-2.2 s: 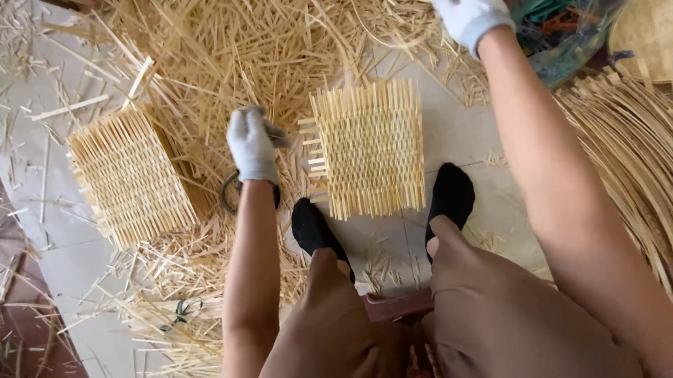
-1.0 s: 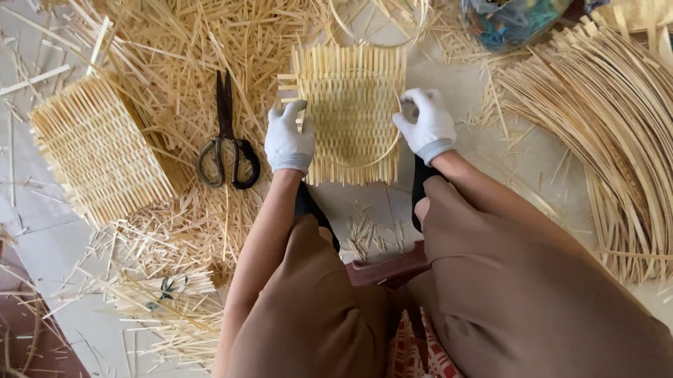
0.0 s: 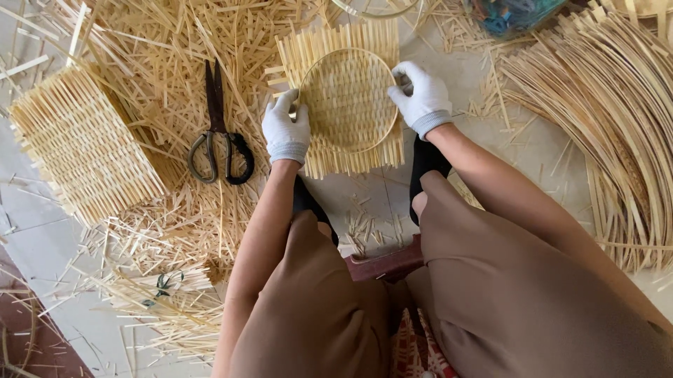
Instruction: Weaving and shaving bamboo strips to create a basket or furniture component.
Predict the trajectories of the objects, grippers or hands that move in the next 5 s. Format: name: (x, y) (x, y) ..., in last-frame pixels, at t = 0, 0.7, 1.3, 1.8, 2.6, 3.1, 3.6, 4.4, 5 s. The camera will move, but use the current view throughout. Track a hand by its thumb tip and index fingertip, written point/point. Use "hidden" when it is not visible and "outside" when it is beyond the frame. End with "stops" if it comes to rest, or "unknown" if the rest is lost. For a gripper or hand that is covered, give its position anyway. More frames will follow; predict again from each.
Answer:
woven bamboo mat: (342, 99) (342, 99) (342, 99) (342, 99) (348, 132) (350, 135) (346, 146) (337, 148) (335, 153)
thin bamboo hoop: (348, 100) (346, 98) (346, 97) (350, 97) (354, 128) (355, 132) (353, 138) (351, 136) (350, 142)
left hand: (302, 105)/(294, 91) (299, 104)/(293, 89) (300, 107)/(293, 91) (306, 111)/(296, 94) (308, 137)/(300, 112) (312, 141)/(305, 118) (327, 102)/(327, 88) (334, 96)/(343, 83) (326, 106)/(337, 96)
right hand: (391, 89)/(395, 74) (387, 86)/(391, 72) (393, 92)/(392, 72) (393, 86)/(391, 69) (398, 115)/(399, 93) (400, 118)/(400, 102) (374, 99)/(371, 85) (350, 80)/(355, 86) (348, 83)/(352, 88)

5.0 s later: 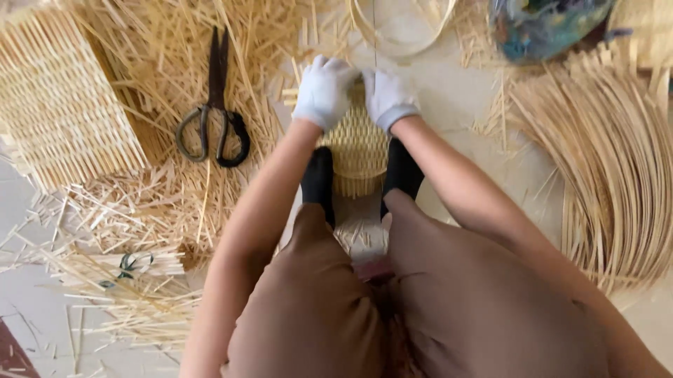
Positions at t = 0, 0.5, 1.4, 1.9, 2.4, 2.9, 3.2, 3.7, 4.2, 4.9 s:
woven bamboo mat: (355, 136) (357, 138) (361, 140) (363, 135) (365, 123) (366, 131) (365, 133) (365, 138) (359, 149) (356, 149)
thin bamboo hoop: (357, 130) (359, 131) (363, 133) (364, 134) (365, 134) (365, 142) (364, 137) (365, 139) (359, 145) (359, 148)
left hand: (342, 89)/(354, 80) (323, 109)/(327, 91) (338, 147)/(332, 138) (358, 176)/(364, 184) (335, 100)/(333, 101) (357, 102)/(364, 88) (354, 101)/(364, 89) (359, 102)/(370, 91) (353, 100)/(361, 91) (323, 130)/(325, 118)
right hand: (366, 69)/(366, 76) (334, 85)/(327, 76) (311, 100)/(312, 89) (300, 115)/(325, 118) (409, 101)/(413, 105) (385, 104)/(380, 92) (388, 97)/(376, 88) (389, 95)/(386, 91) (365, 90)/(371, 93) (351, 100)/(350, 88)

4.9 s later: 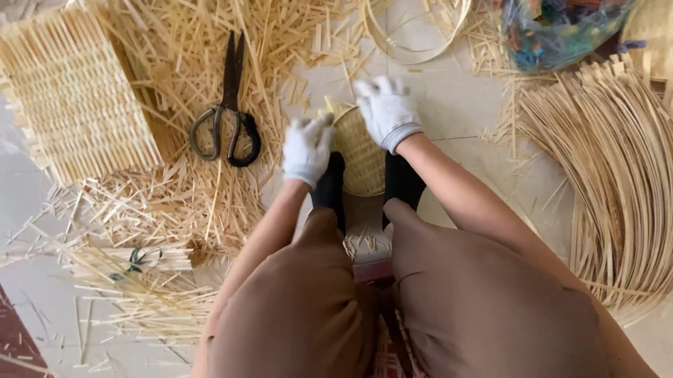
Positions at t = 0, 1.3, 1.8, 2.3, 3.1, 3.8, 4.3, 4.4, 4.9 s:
woven bamboo mat: (363, 150) (375, 148) (389, 182) (370, 126) (370, 130) (381, 122) (363, 129) (365, 123) (338, 132)
thin bamboo hoop: (365, 149) (375, 149) (389, 182) (371, 127) (372, 140) hidden hidden hidden hidden
round wooden mold with block: hidden hidden hidden hidden (376, 113) (388, 108) (378, 123) (380, 118) (355, 129)
left hand: (331, 131)/(332, 120) (334, 143)/(333, 128) (132, 258)/(129, 224) (351, 172)/(361, 160) (356, 154)/(353, 141) (344, 166)/(340, 150) (250, 225)/(236, 193) (257, 244)/(239, 203) (205, 262)/(171, 212)
right hand: (359, 102)/(358, 92) (420, 127)/(421, 129) outside/(643, 368) (530, 159)/(531, 127) (390, 136)/(404, 117) (383, 162)/(397, 152) (367, 142)/(385, 96) (361, 135)/(382, 90) (339, 144)/(351, 96)

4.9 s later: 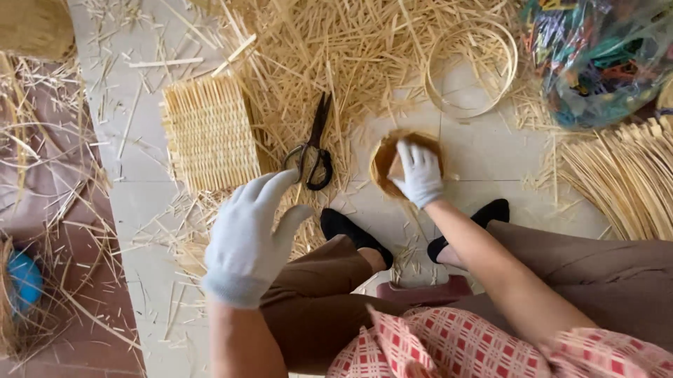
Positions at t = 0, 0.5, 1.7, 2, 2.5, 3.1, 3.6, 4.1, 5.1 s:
woven bamboo mat: (389, 164) (397, 162) (435, 154) (424, 147) (417, 169) (428, 169) (428, 159) (430, 154) (410, 165)
large black scissors: (313, 144) (313, 144) (336, 163) (250, 242) (324, 182) (395, 198) (388, 202) stops
round wooden mold with block: (403, 164) (411, 160) (434, 152) (421, 146) (424, 157) (422, 160) (416, 158) (412, 157) (399, 162)
left hand: (309, 208)/(294, 172) (307, 218)/(287, 181) (332, 183)/(317, 171) (251, 268)/(244, 254) (327, 183)/(323, 182) (396, 208)/(381, 206) (389, 213)/(378, 208) (386, 215)/(374, 211) (387, 215)/(377, 215)
right hand: (389, 174)/(405, 135) (395, 169)/(415, 130) (462, 200)/(455, 188) (455, 173)/(446, 165) (446, 176)/(447, 159) (449, 167)/(439, 153) (440, 173)/(443, 126) (437, 170)/(445, 126) (415, 166)/(435, 120)

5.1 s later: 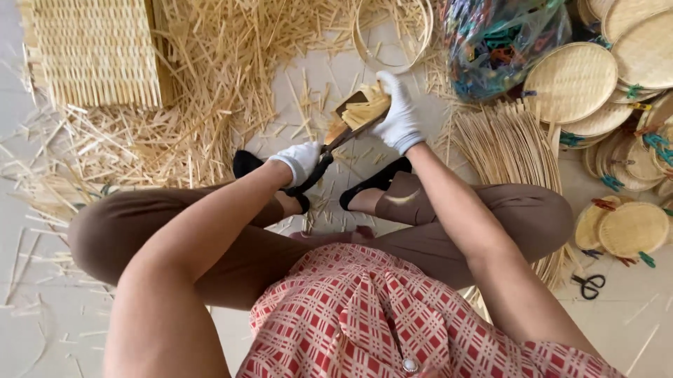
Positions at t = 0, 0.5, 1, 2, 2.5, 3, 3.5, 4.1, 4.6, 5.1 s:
woven bamboo mat: (364, 111) (360, 116) (370, 113) (374, 105) (376, 107) (368, 117) (370, 121) (372, 124) (378, 120) (381, 120)
round wooden mold with block: (353, 107) (350, 107) (355, 113) (366, 102) (368, 101) (362, 111) (363, 110) (366, 111) (368, 109) (371, 109)
right hand: (368, 113)/(390, 72) (383, 92)/(387, 87) (395, 89)/(389, 81) (388, 101)/(392, 77) (377, 120)/(384, 84) (375, 128)/(386, 95) (383, 125)/(391, 96) (382, 128)/(390, 104) (382, 125)/(390, 102) (387, 122)/(396, 100)

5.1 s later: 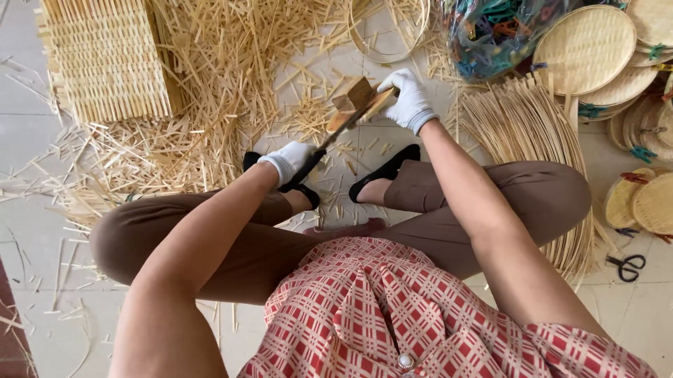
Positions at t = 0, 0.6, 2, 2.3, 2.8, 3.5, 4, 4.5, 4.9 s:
large black scissors: (324, 146) (313, 134) (238, 76) (226, 70) stops
round wooden mold with block: (359, 102) (361, 100) (395, 114) (395, 114) (395, 114) (366, 112) (353, 108) stops
left hand: (321, 161)/(317, 162) (315, 144)/(303, 152) (300, 110)/(291, 96) (345, 135)/(347, 72) (351, 62)/(329, 55) (344, 82)/(339, 81) (350, 60)/(346, 70) (352, 64)/(347, 77) (347, 66)/(350, 78)
right hand: (375, 113)/(381, 90) (376, 117)/(383, 93) (423, 116)/(423, 118) (659, 111)/(662, 106) (451, 70)/(454, 59) (373, 69)/(380, 71) (373, 75)/(373, 86) (371, 74)/(371, 88) (372, 73)/(369, 83)

